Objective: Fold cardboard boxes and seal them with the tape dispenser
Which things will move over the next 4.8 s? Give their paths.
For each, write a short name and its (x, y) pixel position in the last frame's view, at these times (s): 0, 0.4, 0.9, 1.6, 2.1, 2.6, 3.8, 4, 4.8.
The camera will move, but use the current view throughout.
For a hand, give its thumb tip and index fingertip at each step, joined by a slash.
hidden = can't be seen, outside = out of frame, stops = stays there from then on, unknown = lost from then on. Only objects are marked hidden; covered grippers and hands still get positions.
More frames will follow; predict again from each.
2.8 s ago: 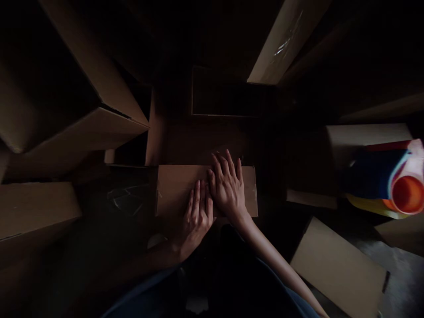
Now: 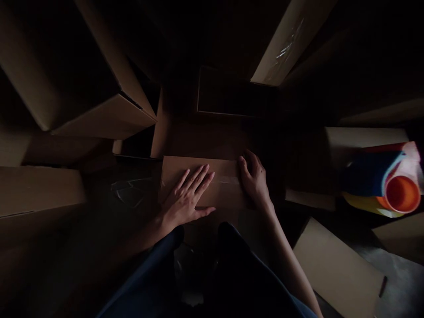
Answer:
left hand: (216, 206)/(215, 173) (215, 206)/(218, 176) (216, 206)/(215, 176) (217, 208)/(216, 173) (217, 208)/(216, 174) (217, 208)/(217, 173) (215, 208)/(214, 181) stops
right hand: (240, 157)/(242, 150) (241, 158)/(240, 152) (218, 176)/(225, 155) (215, 176)/(224, 160) (214, 178)/(225, 162) (217, 173)/(225, 163) (221, 175)/(225, 163) (219, 176)/(226, 163) (220, 171)/(226, 162)

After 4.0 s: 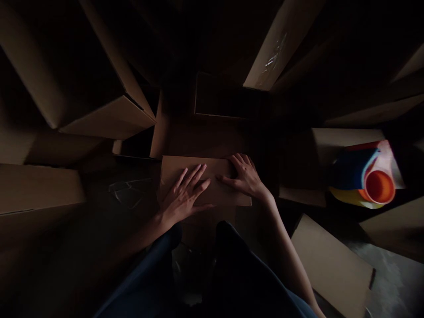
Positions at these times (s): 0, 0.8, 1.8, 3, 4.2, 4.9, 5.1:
left hand: (213, 204)/(211, 179) (213, 204)/(212, 177) (214, 204)/(212, 172) (213, 204)/(211, 173) (199, 180)/(200, 159) (170, 145)/(173, 145) (167, 145)/(172, 147)
right hand: (216, 173)/(222, 162) (217, 169)/(222, 161) (280, 151)/(281, 116) unknown

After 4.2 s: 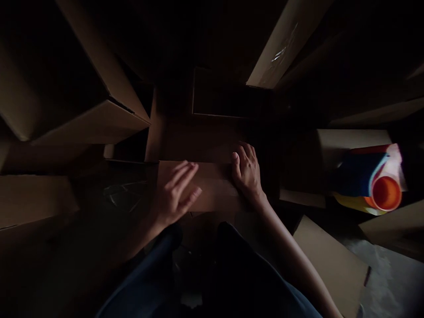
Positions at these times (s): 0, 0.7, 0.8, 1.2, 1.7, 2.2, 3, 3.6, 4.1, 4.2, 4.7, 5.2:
blue and orange tape dispenser: (368, 179) (368, 179) (368, 179) (368, 179) (368, 179) (368, 179) (368, 179) (364, 174) (256, 208) (252, 218) (239, 256) (213, 236)
left hand: (198, 190)/(198, 166) (166, 151)/(169, 149) (162, 150)/(168, 151) (158, 157)/(168, 157) unknown
right hand: (234, 153)/(229, 144) (266, 146)/(243, 145) (270, 150)/(249, 147) (259, 159)/(240, 154) (247, 165)/(246, 160) (240, 171)/(242, 159) (331, 179)/(376, 164) (354, 188)/(361, 183) (280, 196)/(270, 207) unknown

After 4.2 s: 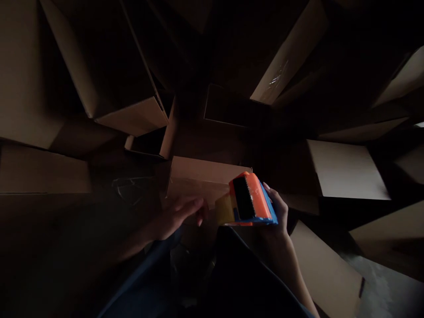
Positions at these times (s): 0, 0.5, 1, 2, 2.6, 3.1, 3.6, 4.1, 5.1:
blue and orange tape dispenser: (253, 202) (241, 228) (218, 214) (234, 217) (262, 220) (274, 203) (267, 193) (271, 193) (264, 194)
left hand: (201, 196)/(204, 220) (208, 224)/(202, 242) (194, 208)/(175, 228) unknown

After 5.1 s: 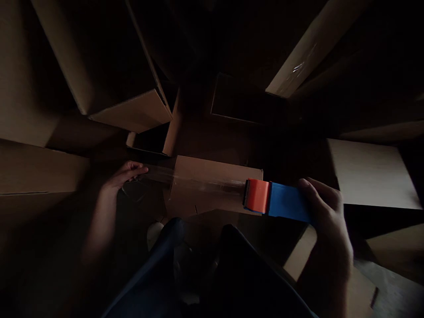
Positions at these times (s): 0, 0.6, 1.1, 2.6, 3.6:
left hand: (149, 170)/(135, 174) (151, 171)/(143, 175) (156, 171)/(148, 177) (164, 173)/(155, 178) (170, 174)/(162, 178)

